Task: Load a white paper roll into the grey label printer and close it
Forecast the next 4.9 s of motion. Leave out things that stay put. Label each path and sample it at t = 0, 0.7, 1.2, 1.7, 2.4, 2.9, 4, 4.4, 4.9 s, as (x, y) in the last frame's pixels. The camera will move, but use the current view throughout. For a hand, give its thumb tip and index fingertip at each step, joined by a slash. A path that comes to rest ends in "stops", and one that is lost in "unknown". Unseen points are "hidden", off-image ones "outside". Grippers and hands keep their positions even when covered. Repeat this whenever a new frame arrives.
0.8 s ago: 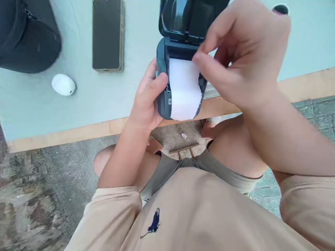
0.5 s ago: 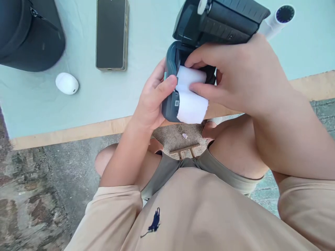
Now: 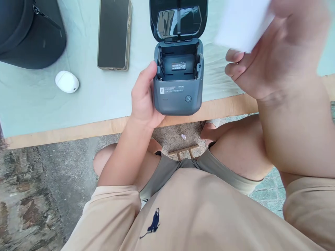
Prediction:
grey label printer: (178, 63) (182, 65) (183, 68) (184, 66) (181, 56) (188, 65) (188, 83) (189, 79) (191, 76)
white paper roll with narrow core: (243, 21) (222, 57) stops
white paper roll with wide black core: (286, 18) (286, 18) hidden hidden (176, 71) (189, 79) (188, 113) (190, 102) (192, 97)
left hand: (156, 57)/(179, 60) (161, 59)/(177, 60) (162, 59)/(178, 59) (165, 60)/(175, 55) (172, 65)/(170, 47) (186, 91)/(173, 48) (175, 73)/(184, 58) (160, 58)/(187, 63) (163, 59)/(185, 62)
right hand: (263, 0)/(232, 29) (255, 45)/outside unknown

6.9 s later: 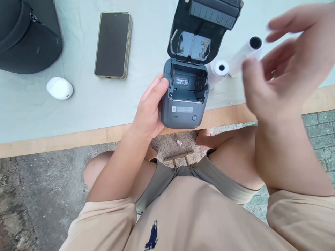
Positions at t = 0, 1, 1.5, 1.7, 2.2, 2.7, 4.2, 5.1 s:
grey label printer: (187, 78) (186, 75) (188, 82) (187, 79) (187, 78) (188, 77) (186, 79) (189, 93)
white paper roll with narrow core: (217, 72) (239, 64) (194, 73) (195, 77) (195, 81) (190, 90) (185, 95) (188, 116)
left hand: (167, 75)/(181, 73) (168, 76)/(183, 71) (179, 88)/(181, 74) (177, 86)/(180, 76) (179, 86)/(181, 75) (178, 88)/(181, 74) (186, 107)/(171, 63) (185, 117)/(172, 61)
right hand: (243, 68)/(261, 21) (217, 88)/outside (204, 90)/(197, 73) (205, 91)/(195, 75) (205, 90)/(192, 80) (200, 91)/(194, 90) (201, 88)/(228, 19) (197, 108)/(191, 74)

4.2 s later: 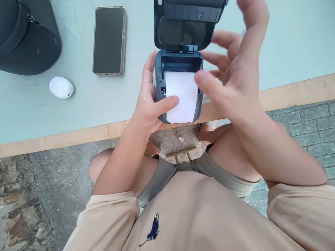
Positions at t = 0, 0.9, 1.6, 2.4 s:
grey label printer: (180, 70) (184, 84) (184, 85) (182, 89)
white paper roll with narrow core: (181, 87) (185, 109) (188, 112) (184, 117)
left hand: (181, 99)/(165, 54) (182, 109)/(167, 52) (183, 116)/(165, 51) (168, 87)/(172, 61)
right hand: (196, 78)/(220, 1) (192, 99)/(185, 64) (192, 96)/(186, 71) (189, 100)/(185, 54)

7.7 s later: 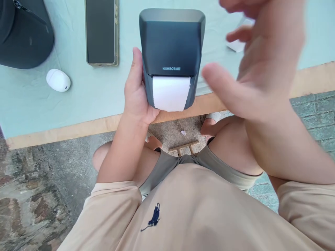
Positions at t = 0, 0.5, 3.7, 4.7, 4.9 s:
grey label printer: (171, 59) (180, 56) (177, 56) (178, 50) (172, 47)
white paper roll with narrow core: (171, 92) (180, 71) outside stops
white paper roll with wide black core: (238, 40) hidden hidden (168, 67) (170, 64)
left hand: (139, 41)/(174, 44) (141, 49)/(174, 58) (162, 55)/(172, 59) (159, 62)/(166, 60) (167, 72)/(165, 52)

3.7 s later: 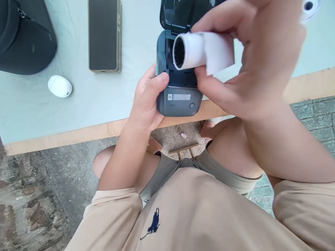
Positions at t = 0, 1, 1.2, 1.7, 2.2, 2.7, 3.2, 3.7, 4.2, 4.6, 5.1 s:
grey label printer: (181, 66) (183, 61) (176, 58) (186, 60) (179, 75) (180, 78) (180, 77) (177, 78) (184, 61) (188, 60) (184, 60)
white paper roll with wide black core: hidden (173, 77) (174, 74) (183, 80) (179, 100) (179, 108) (177, 105) (173, 107) (184, 78) (187, 78) (313, 3)
left hand: (166, 65)/(176, 68) (164, 72)/(171, 70) (171, 81)/(169, 61) (180, 95)/(171, 58) (179, 96)/(167, 58) (166, 71)/(172, 61) (143, 56)/(181, 54) (146, 62)/(171, 65) (166, 70)/(175, 64) (173, 74)/(180, 63) (167, 68)/(177, 66)

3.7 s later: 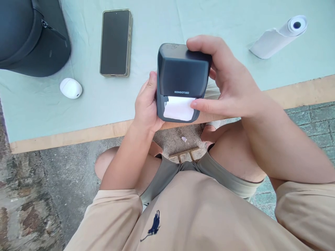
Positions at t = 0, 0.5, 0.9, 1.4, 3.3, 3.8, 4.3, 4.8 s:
grey label printer: (182, 82) (190, 68) (193, 67) (189, 67) (189, 69) (188, 69) (192, 67) (197, 69)
white paper roll with narrow core: (280, 37) (280, 37) (280, 37) hidden hidden (187, 80) (191, 88) (199, 94)
white paper roll with wide black core: (178, 108) (190, 82) (191, 82) (297, 25) hidden hidden hidden (227, 66)
left hand: (155, 68)/(177, 71) (173, 75)/(181, 70) (179, 79)/(185, 70) (174, 74)/(182, 72) (176, 74)/(183, 71) (175, 75)/(181, 73) (190, 93)/(185, 72) (191, 110)/(173, 51)
right hand: (192, 109)/(182, 49) (241, 38)/(238, 25) (196, 86)/(193, 69) outside unknown

